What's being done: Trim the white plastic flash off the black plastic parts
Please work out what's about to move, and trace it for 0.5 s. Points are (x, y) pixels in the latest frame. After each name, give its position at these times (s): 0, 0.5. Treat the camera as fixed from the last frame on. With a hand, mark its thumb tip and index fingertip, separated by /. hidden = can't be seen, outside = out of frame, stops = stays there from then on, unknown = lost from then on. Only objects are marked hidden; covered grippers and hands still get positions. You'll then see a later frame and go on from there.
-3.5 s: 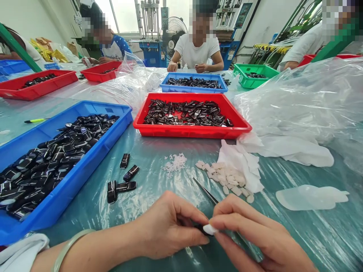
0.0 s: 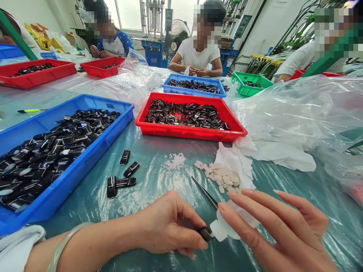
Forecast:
right hand: (252, 232)/(221, 212) (253, 219)/(217, 209)

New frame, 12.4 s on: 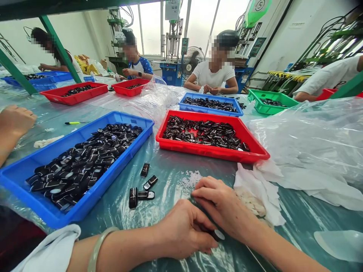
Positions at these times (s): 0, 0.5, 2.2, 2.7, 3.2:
left hand: (219, 248)/(213, 248) (219, 248)/(216, 247) (216, 247)/(227, 247) (217, 246)/(226, 248) (228, 247)/(228, 249)

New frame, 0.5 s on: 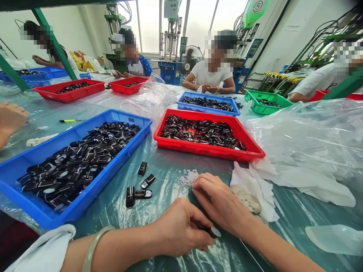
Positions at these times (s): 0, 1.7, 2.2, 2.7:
left hand: (215, 245)/(213, 244) (213, 244)/(224, 244) (213, 243)/(223, 245) (225, 244)/(224, 245)

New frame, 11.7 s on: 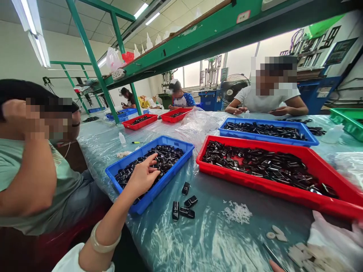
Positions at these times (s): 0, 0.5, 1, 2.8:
black plastic part: (187, 213) (191, 214) outside hidden
left hand: (160, 170)/(158, 154) (184, 214)/(190, 221) outside outside

